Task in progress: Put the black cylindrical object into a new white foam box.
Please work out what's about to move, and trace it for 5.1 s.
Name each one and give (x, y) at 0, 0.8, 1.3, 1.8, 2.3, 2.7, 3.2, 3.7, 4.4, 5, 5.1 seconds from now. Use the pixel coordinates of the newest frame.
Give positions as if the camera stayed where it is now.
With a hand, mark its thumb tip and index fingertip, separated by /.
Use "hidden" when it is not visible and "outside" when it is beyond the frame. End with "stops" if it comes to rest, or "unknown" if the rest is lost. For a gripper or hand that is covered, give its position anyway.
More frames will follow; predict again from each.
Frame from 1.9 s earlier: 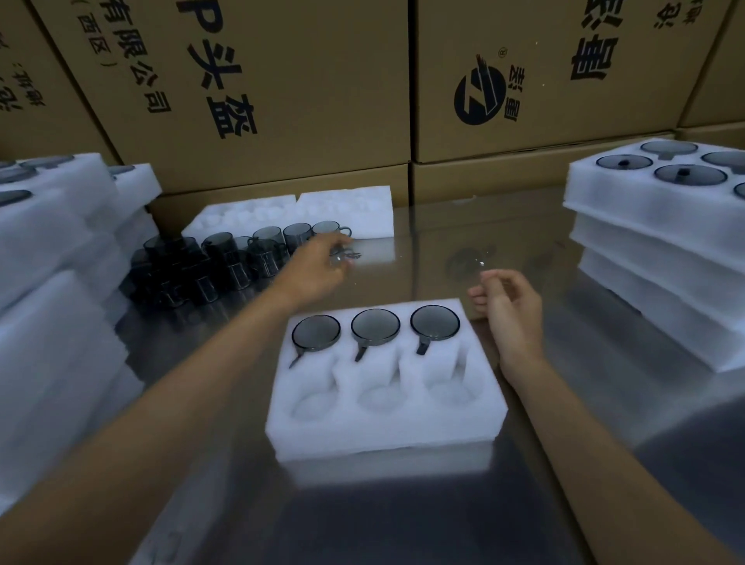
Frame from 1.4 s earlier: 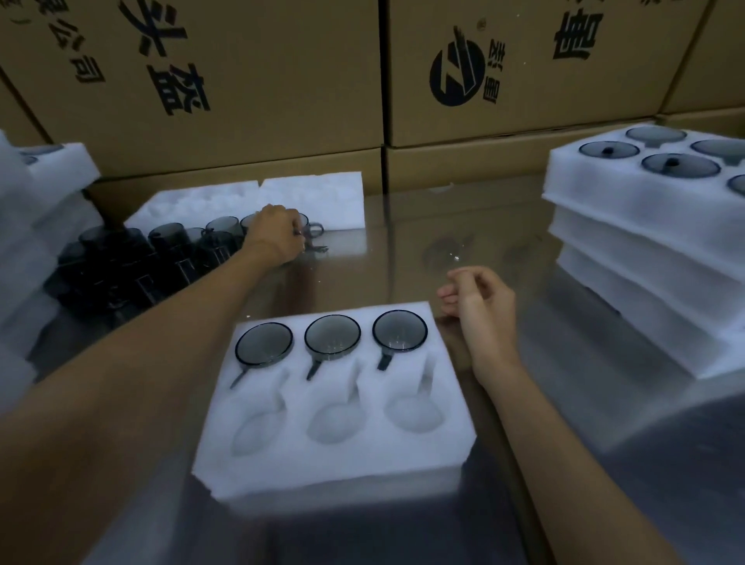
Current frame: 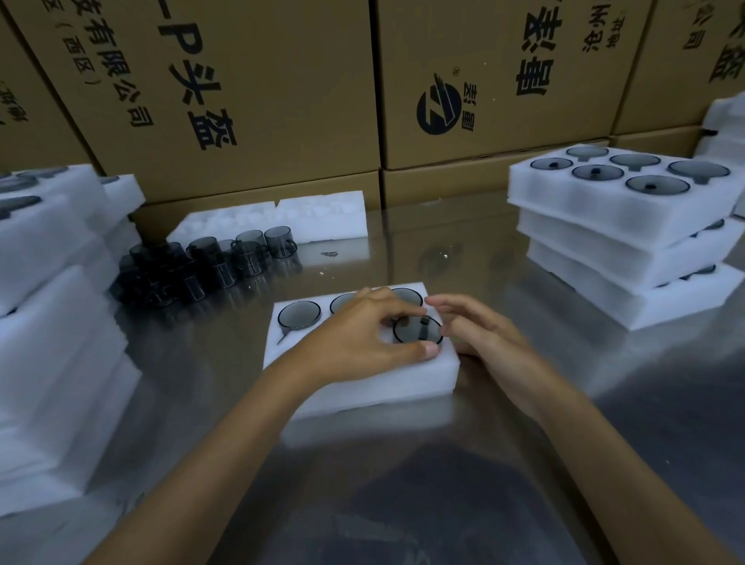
dark glass cup: (279, 241) (279, 241) (283, 242) (325, 254) (361, 332) (349, 346) stops
dark glass cup: hidden hidden hidden hidden hidden hidden hidden (242, 268) (308, 298) (315, 351) (314, 354)
left hand: (436, 347)/(429, 311) (276, 257)/(292, 248) (277, 247)/(274, 238) (345, 238)/(319, 252) (388, 332)/(387, 308) (366, 356)/(366, 316) (259, 275)/(263, 256) (253, 252)/(248, 262) (316, 286)/(294, 257) (312, 378)/(316, 332) (306, 375)/(315, 333)
right hand: (442, 328)/(426, 302) (436, 287)/(427, 289) (436, 281)/(433, 288) (438, 277)/(425, 275) (366, 307)/(352, 310) (364, 332)/(353, 324) (406, 248)/(397, 246) (425, 275)/(414, 278) (401, 245)/(394, 247) (322, 354)/(303, 333) (318, 359)/(303, 337)

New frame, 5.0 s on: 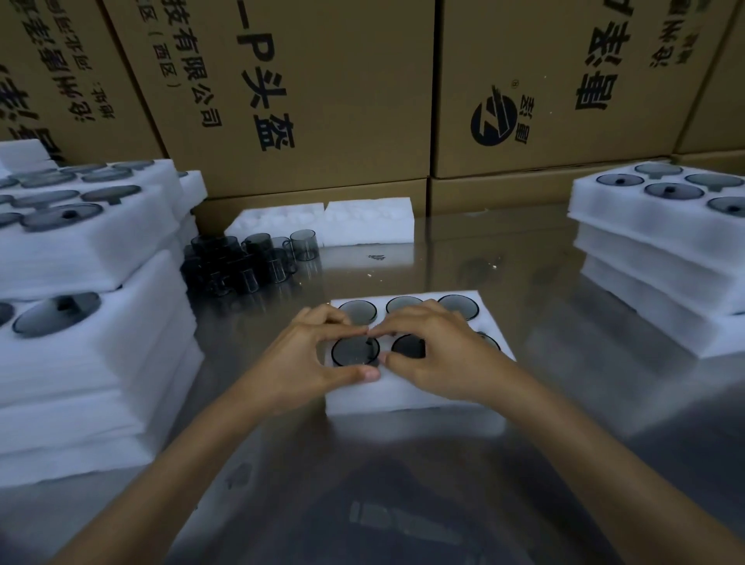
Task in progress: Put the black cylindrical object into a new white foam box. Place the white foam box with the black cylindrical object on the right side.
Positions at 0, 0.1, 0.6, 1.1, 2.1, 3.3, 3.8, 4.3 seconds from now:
white foam box: (417, 353) (417, 353) (431, 340) (490, 257) (531, 209) stops
white foam box: (369, 221) (369, 221) (369, 221) (369, 221) (369, 217) (395, 282) stops
dark glass cup: (355, 351) (354, 353) (501, 201) stops
dark glass cup: hidden hidden hidden hidden (283, 260) (282, 268) (304, 251) (366, 267)
left hand: (378, 374)/(378, 330) (371, 370)/(374, 331) (385, 355)/(361, 292) (436, 265)/(414, 256) (383, 249)/(387, 238) (288, 273)/(278, 268) (325, 256)/(305, 235) (360, 272)/(345, 214)
right hand: (383, 352)/(365, 330) (379, 357)/(364, 334) (408, 382)/(383, 341) (474, 277)/(460, 246) (391, 230)/(380, 216) (442, 296)/(421, 291) (433, 286)/(422, 282) (367, 273)/(372, 220)

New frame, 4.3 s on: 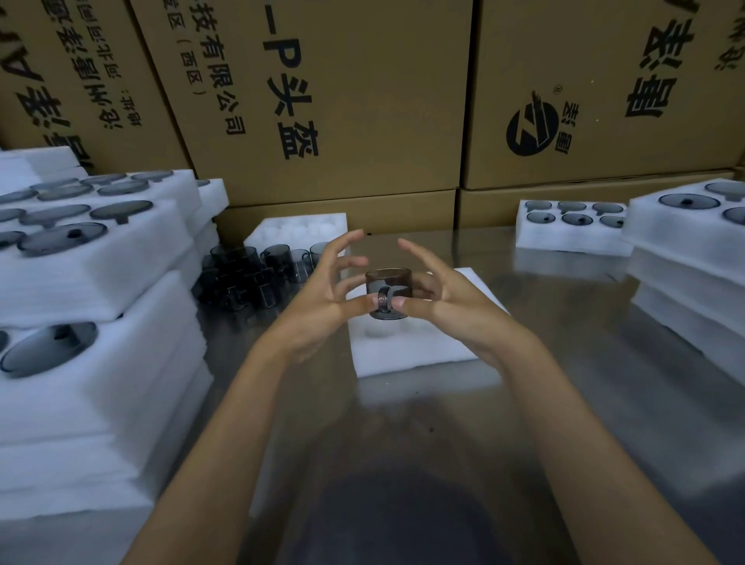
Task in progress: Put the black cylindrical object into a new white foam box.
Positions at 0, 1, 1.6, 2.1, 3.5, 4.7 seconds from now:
dark glass cup: (389, 292) (375, 318) (379, 323) stops
dark glass cup: hidden hidden (265, 287) (266, 290) (428, 324) (427, 327)
left hand: (382, 300)/(368, 234) (361, 306)/(360, 293) (335, 293)/(327, 272) (280, 303)/(273, 296) (397, 302)/(407, 274) (427, 292)/(416, 237)
right hand: (390, 301)/(397, 241) (365, 332)/(385, 302) (389, 318)/(393, 315) (398, 306)/(388, 314) (429, 328)/(433, 314) (479, 252)/(468, 249)

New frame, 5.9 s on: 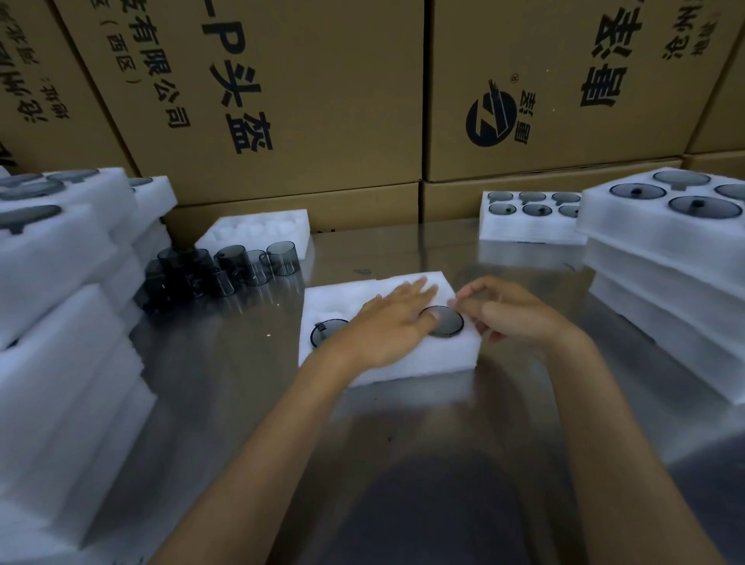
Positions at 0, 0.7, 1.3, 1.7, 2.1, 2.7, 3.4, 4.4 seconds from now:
dark glass cup: (442, 320) (456, 312) stops
dark glass cup: (283, 259) (296, 256) (432, 249) (435, 280) (433, 288) (422, 286) stops
dark glass cup: (257, 267) (257, 267) (257, 267) (257, 267) (257, 267) (255, 267) (376, 274) hidden
left hand: (432, 310)/(435, 281) (291, 255)/(291, 256) (444, 221)/(422, 234) (434, 248)/(404, 269) (428, 266)/(408, 267) (251, 275)/(245, 255) (396, 265)/(386, 244) (395, 291)/(389, 269)
right hand: (448, 301)/(458, 301) (482, 289)/(471, 295) (468, 253)/(460, 259) (445, 266)/(435, 273) (441, 296)/(448, 277) (465, 276)/(457, 293) (469, 281)/(457, 288) (396, 289)/(386, 278)

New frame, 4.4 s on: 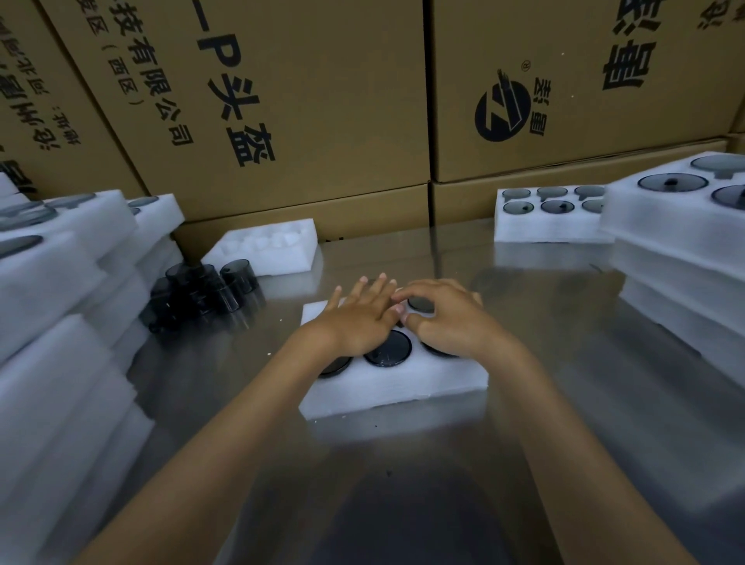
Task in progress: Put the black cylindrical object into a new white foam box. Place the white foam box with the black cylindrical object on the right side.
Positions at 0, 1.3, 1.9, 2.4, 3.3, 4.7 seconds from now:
white foam box: (393, 355) (393, 355) (393, 355) (393, 355) (440, 338) (568, 314)
dark glass cup: hidden (330, 299) (332, 308) (336, 314) (552, 262) (552, 262)
left hand: (398, 304)/(393, 279) (349, 275)/(327, 267) (321, 287)/(330, 276) (328, 296)/(330, 289) (288, 319)/(292, 307) (268, 303)/(276, 288)
right hand: (398, 303)/(387, 292) (409, 304)/(398, 295) (366, 319)/(317, 292) (365, 323)/(328, 298) (387, 320)/(391, 306) (290, 270)/(278, 240)

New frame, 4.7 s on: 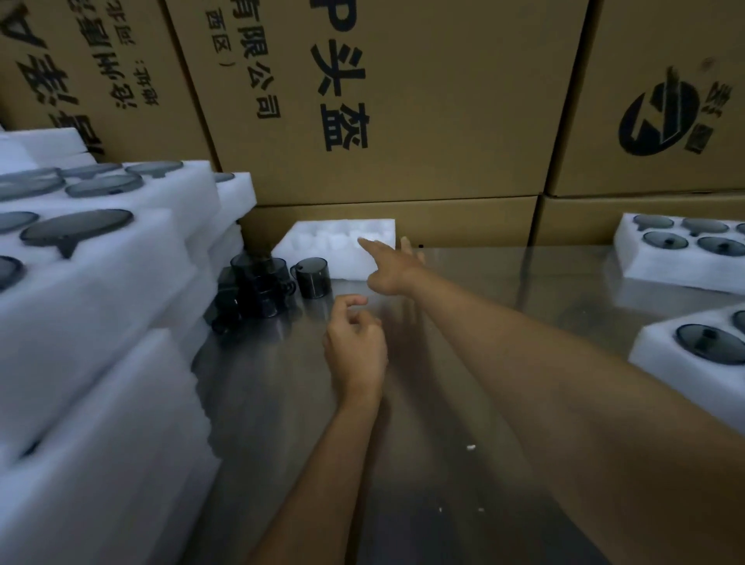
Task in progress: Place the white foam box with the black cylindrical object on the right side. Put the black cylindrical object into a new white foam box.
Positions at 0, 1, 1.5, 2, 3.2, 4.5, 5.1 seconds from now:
white foam box: (338, 247) (491, 376) stops
dark glass cup: (312, 277) (312, 277) (325, 278) (382, 280) (400, 313) (412, 336) (412, 336)
dark glass cup: hidden hidden hidden hidden (277, 292) (291, 287) (498, 304)
left hand: (357, 318)/(370, 301) (304, 314)/(296, 295) (341, 290)/(326, 284) (394, 297)/(363, 253) (391, 335)/(393, 273) (291, 301)/(283, 284) (463, 314)/(476, 291)
right hand: (376, 278)/(362, 239) (565, 284)/(555, 296) (576, 324)/(556, 315) (563, 276)/(549, 271) (446, 355)/(409, 313) (437, 344)/(422, 337) (496, 288)/(483, 257)

